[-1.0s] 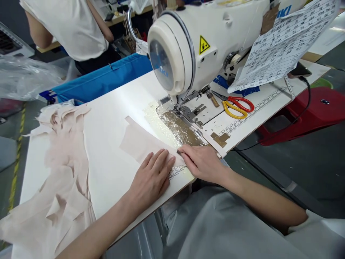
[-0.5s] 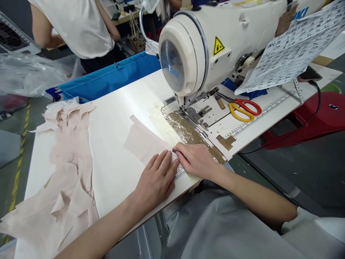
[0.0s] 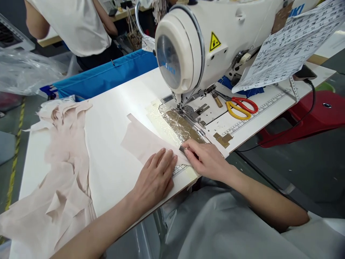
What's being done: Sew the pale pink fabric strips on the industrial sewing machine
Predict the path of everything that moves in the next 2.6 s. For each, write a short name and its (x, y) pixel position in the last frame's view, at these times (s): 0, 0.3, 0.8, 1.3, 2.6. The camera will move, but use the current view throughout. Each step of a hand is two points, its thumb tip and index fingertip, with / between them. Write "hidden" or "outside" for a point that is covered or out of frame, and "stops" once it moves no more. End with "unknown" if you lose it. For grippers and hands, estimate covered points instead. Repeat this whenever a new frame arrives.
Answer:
pale pink fabric piece: (147, 142) (146, 143) (147, 143) (148, 144) (157, 145)
small flat metal creasing tool: (182, 149) (180, 154) (197, 161) (189, 156) (207, 141)
left hand: (168, 174)/(177, 158) (170, 175)/(179, 160) (169, 175)/(179, 160) (174, 177)/(184, 162) (172, 168)/(182, 160)
right hand: (187, 149)/(183, 150) (184, 155)/(180, 155) (200, 161)/(197, 164) (194, 158)/(189, 159) (212, 140)/(206, 140)

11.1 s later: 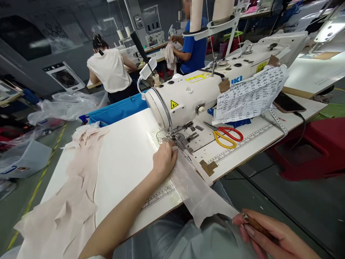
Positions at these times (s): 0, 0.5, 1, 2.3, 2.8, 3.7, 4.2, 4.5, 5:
pale pink fabric piece: (198, 193) (200, 187) (198, 183) (191, 173) (193, 167) (192, 161) (195, 175) (196, 172) (195, 171)
wooden-handled awl: (253, 223) (248, 211) (243, 200) (238, 194) (228, 186) (208, 169) (212, 179) (212, 175) (225, 188)
left hand: (175, 150)/(174, 147) (181, 162)/(178, 149) (181, 155)/(177, 144) (183, 160)/(183, 151) (184, 161)/(183, 152) (182, 158)/(181, 149) (177, 156)/(179, 148) (175, 152)/(176, 144) (180, 157)/(181, 148)

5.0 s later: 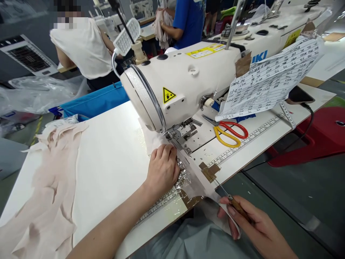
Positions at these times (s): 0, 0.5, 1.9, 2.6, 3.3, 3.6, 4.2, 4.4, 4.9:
pale pink fabric piece: (194, 178) (197, 173) (170, 156) (171, 155) (171, 157) (171, 156) (200, 175) (201, 179) (203, 180)
wooden-handled awl: (235, 205) (240, 203) (182, 156) (182, 155) (181, 153) (182, 153) (236, 206) (234, 206) (230, 192)
left hand: (176, 160)/(177, 149) (176, 163)/(177, 150) (168, 144)/(170, 146) (169, 143)/(167, 147) (168, 144)/(169, 144) (169, 145)/(173, 145) (170, 152)/(176, 150) (170, 158)/(175, 148) (167, 157)/(175, 147)
right hand: (228, 204)/(220, 205) (231, 203)/(223, 201) (189, 163)/(182, 153) (188, 161)/(182, 153) (190, 161)/(183, 153) (188, 160)/(182, 151) (233, 207)/(224, 210) (229, 208)/(219, 209) (224, 197)/(218, 200)

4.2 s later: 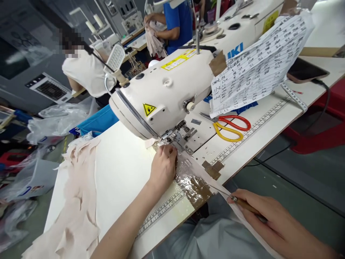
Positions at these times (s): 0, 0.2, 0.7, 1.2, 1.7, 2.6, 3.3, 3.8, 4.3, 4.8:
pale pink fabric piece: (202, 175) (204, 179) (206, 179) (211, 189) (207, 189) (196, 182) (186, 180) (183, 186) (177, 169) (176, 167)
wooden-handled awl: (241, 203) (239, 203) (233, 190) (225, 197) (210, 180) (196, 169) (192, 170) (183, 193) (183, 155) (182, 155)
left hand: (172, 155)/(178, 152) (173, 160)/(176, 150) (170, 161)/(177, 149) (168, 160)/(176, 149) (166, 156)/(176, 149) (168, 157)/(175, 151) (169, 156)/(172, 146) (169, 147)/(171, 149) (167, 149)/(170, 148) (166, 150)/(170, 149)
right hand: (238, 205)/(230, 208) (234, 206)/(226, 207) (226, 194)/(223, 198) (218, 198)/(212, 198) (208, 182)/(205, 188) (198, 172)/(191, 172) (195, 173)/(186, 170) (191, 195)/(177, 191) (189, 162)/(185, 153) (187, 160)/(183, 154)

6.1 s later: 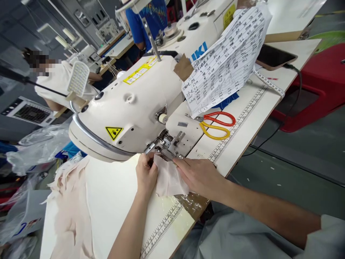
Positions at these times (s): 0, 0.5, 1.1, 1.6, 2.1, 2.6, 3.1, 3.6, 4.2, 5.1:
pale pink fabric piece: (169, 178) (172, 182) (190, 196) (190, 192) (188, 189) (189, 189) (184, 186) (175, 181) (180, 176) (176, 169)
wooden-handled awl: (172, 162) (175, 164) (203, 190) (200, 185) (195, 181) (190, 178) (185, 179) (183, 176) (199, 174) (205, 173)
left hand: (156, 159)/(157, 157) (156, 161)/(162, 159) (163, 172)/(168, 158) (161, 171)/(166, 158) (165, 171)/(166, 157) (171, 175)/(169, 159) (171, 176)/(170, 160) (159, 170)/(161, 156) (170, 175)/(169, 162) (175, 177)/(171, 162)
right hand: (180, 168)/(175, 163) (185, 169)/(177, 161) (215, 192)/(201, 187) (210, 187)/(198, 183) (205, 183)/(195, 182) (203, 181)/(197, 184) (197, 180)/(193, 186) (192, 180)/(186, 181) (201, 177)/(198, 181) (202, 176)/(199, 175)

